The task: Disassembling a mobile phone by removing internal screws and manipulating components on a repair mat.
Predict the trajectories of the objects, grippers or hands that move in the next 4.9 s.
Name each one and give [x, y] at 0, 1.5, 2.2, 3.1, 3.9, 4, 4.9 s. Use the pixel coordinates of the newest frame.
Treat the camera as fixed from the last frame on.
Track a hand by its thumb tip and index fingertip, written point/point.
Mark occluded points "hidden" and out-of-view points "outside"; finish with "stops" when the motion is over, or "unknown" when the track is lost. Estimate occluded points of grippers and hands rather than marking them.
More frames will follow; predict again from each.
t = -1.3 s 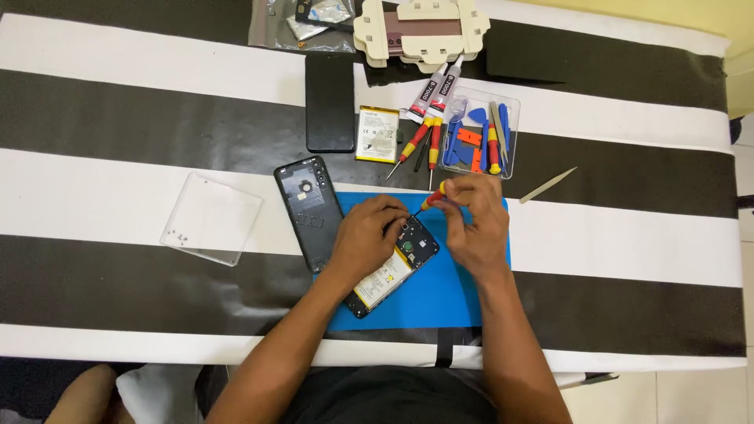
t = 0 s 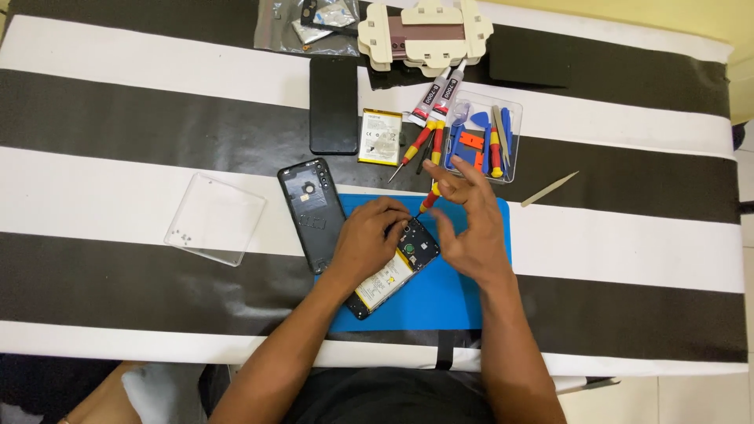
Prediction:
red and yellow screwdriver: [430, 199] [434, 206] [435, 204] [384, 191] stops
metal tweezers: [550, 188] [550, 188] [550, 188] [552, 189] [481, 233] [472, 249] [442, 216]
opened phone with exposed battery: [391, 270] [391, 271] [390, 270] [390, 270] [390, 270] [383, 257] [386, 259]
left hand: [405, 219]/[410, 220] [405, 219]/[409, 219] [425, 210]/[442, 196] [387, 192]/[379, 170] [413, 237]/[416, 214] [440, 277]/[442, 257] [421, 273]/[423, 249]
right hand: [430, 204]/[436, 195] [438, 204]/[438, 196] [427, 208]/[432, 202] [547, 203]/[536, 190] [499, 229]/[508, 218] [494, 247]/[503, 241] [442, 220]/[438, 213]

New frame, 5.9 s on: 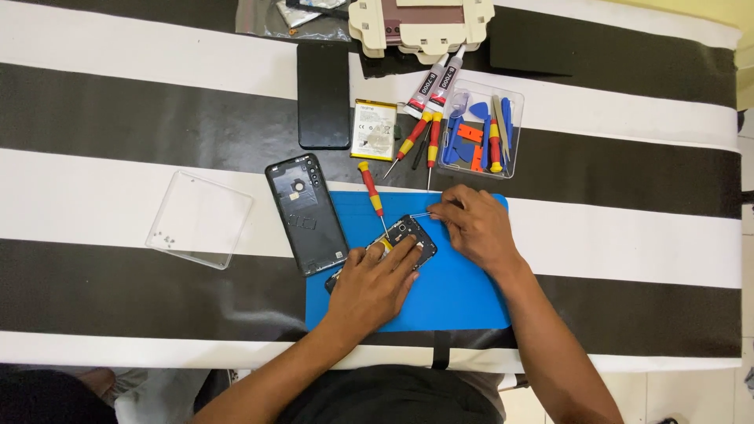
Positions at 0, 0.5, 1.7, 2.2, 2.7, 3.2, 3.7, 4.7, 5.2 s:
metal tweezers: [431, 214] [436, 212] [453, 211] [472, 210] [429, 228] [416, 222] stops
left hand: [414, 275]/[421, 249] [414, 275]/[420, 249] [383, 255]/[395, 245] [383, 255]/[394, 245] [375, 257]/[393, 248] stops
right hand: [434, 209]/[432, 215] [441, 205]/[437, 213] [455, 209]/[452, 209] [473, 208]/[470, 204] [434, 225]/[427, 225] [417, 224]/[417, 224] stops

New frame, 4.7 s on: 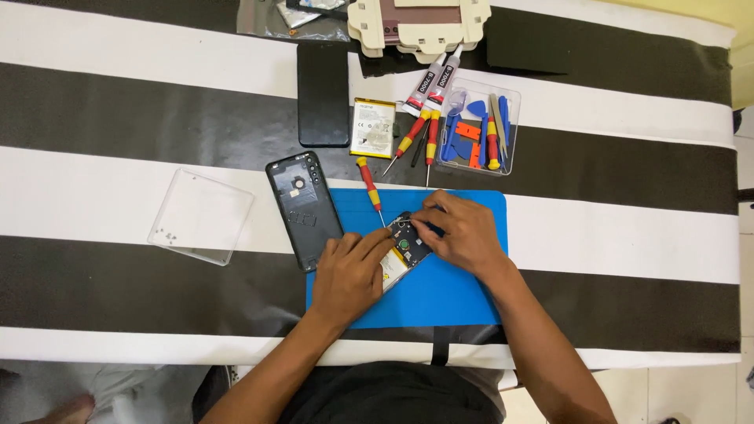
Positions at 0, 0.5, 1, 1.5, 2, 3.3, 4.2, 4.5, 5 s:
metal tweezers: [413, 218] [415, 218] [412, 218] [414, 219] [456, 202] [463, 204] [409, 229] stops
left hand: [374, 254]/[394, 243] [374, 254]/[392, 245] [373, 254]/[392, 245] [374, 254]/[392, 245] [374, 256]/[391, 245] [371, 256]/[390, 246] [361, 253]/[376, 240] [371, 258]/[391, 249] [371, 255]/[387, 251]
right hand: [413, 220]/[417, 221] [416, 215]/[418, 219] [413, 219]/[416, 221] [416, 218]/[419, 220] [453, 205]/[455, 203] [465, 205]/[464, 202] [410, 231]/[409, 232] stops

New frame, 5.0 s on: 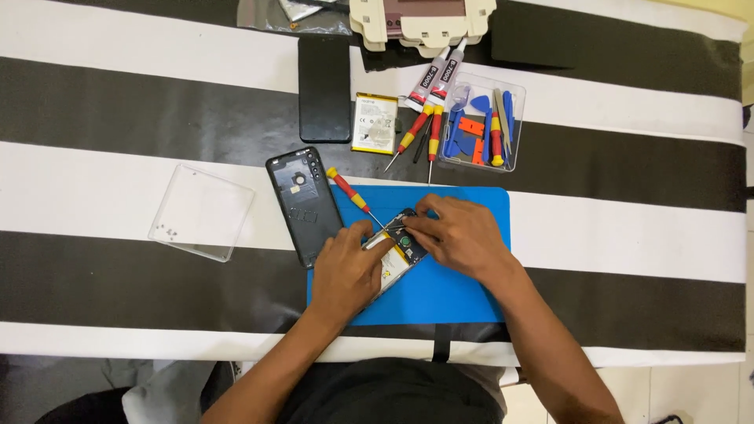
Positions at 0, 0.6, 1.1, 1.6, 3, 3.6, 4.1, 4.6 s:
red and yellow screwdriver: [356, 198] [356, 198] [354, 173] [395, 203] [394, 213] stops
metal tweezers: [408, 225] [406, 225] [475, 229] [496, 232] stops
left hand: [374, 251]/[390, 247] [371, 250]/[388, 243] [359, 191]/[345, 190] [399, 221]/[395, 203] [389, 212]/[398, 210] [392, 222]/[394, 216] [395, 216]/[402, 204] [397, 223]/[393, 207]
right hand: [409, 227]/[410, 225] [402, 225]/[409, 224] [471, 232]/[469, 227] [386, 212]/[383, 176] [393, 209]/[396, 195] [398, 213]/[388, 206] [398, 210]/[397, 202] [395, 221]/[392, 216]

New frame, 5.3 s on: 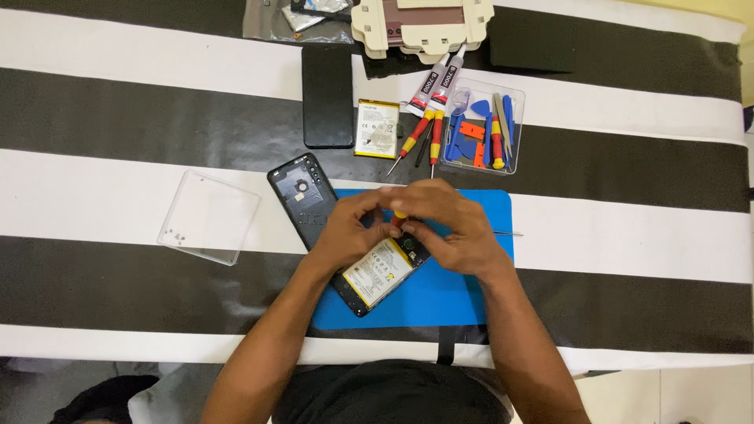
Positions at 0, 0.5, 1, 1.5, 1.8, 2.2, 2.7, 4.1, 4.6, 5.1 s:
red and yellow screwdriver: [398, 220] [386, 207] [368, 185] [373, 188] [372, 187] [372, 188] [374, 188] [496, 249] [485, 242] [491, 236]
metal tweezers: [500, 233] [485, 239] [411, 222] [412, 221] [411, 222] [412, 227] [414, 227] [484, 232] stops
left hand: [405, 224]/[407, 202] [396, 220]/[390, 202] [369, 193]/[377, 185] [374, 195]/[382, 187] [373, 197]/[382, 189] [374, 194]/[382, 186] [375, 195]/[382, 189] [433, 272]/[420, 208] [429, 259]/[430, 218] [431, 236]/[435, 223]
right hand: [402, 221]/[393, 206] [487, 246]/[487, 234] [417, 218]/[413, 225] [417, 222]/[412, 228] [417, 225]/[414, 228] [414, 226]/[415, 229] [416, 228]/[417, 226] [512, 245]/[514, 244] [496, 240]/[497, 239] [506, 232]/[508, 232]

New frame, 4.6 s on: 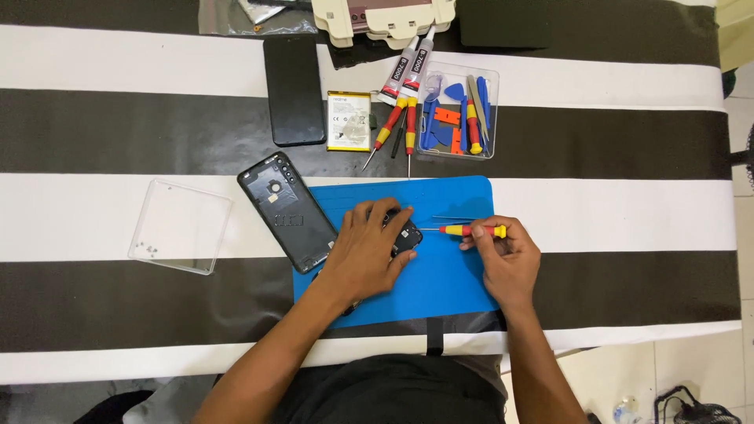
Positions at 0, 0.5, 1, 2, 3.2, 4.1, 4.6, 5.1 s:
red and yellow screwdriver: [467, 231] [471, 224] [474, 201] [472, 236] [467, 232] [472, 232] [474, 240] hidden
black motherboard cover: [404, 233] [407, 238] [403, 238] [406, 240] [405, 237] [399, 237] [409, 232] [440, 239]
left hand: [411, 252]/[410, 210] [411, 228]/[414, 215] [420, 191]/[423, 187] [413, 266]/[414, 218] [405, 257]/[415, 218] [411, 215]/[410, 216] [417, 208]/[417, 206] [451, 218]/[452, 212]
right hand: [478, 228]/[478, 227] [486, 219]/[488, 219] [486, 201]/[490, 199] [485, 231]/[488, 231] [482, 225]/[481, 225] [488, 229]/[488, 227] [480, 240]/[490, 237] [452, 261]/[469, 215]

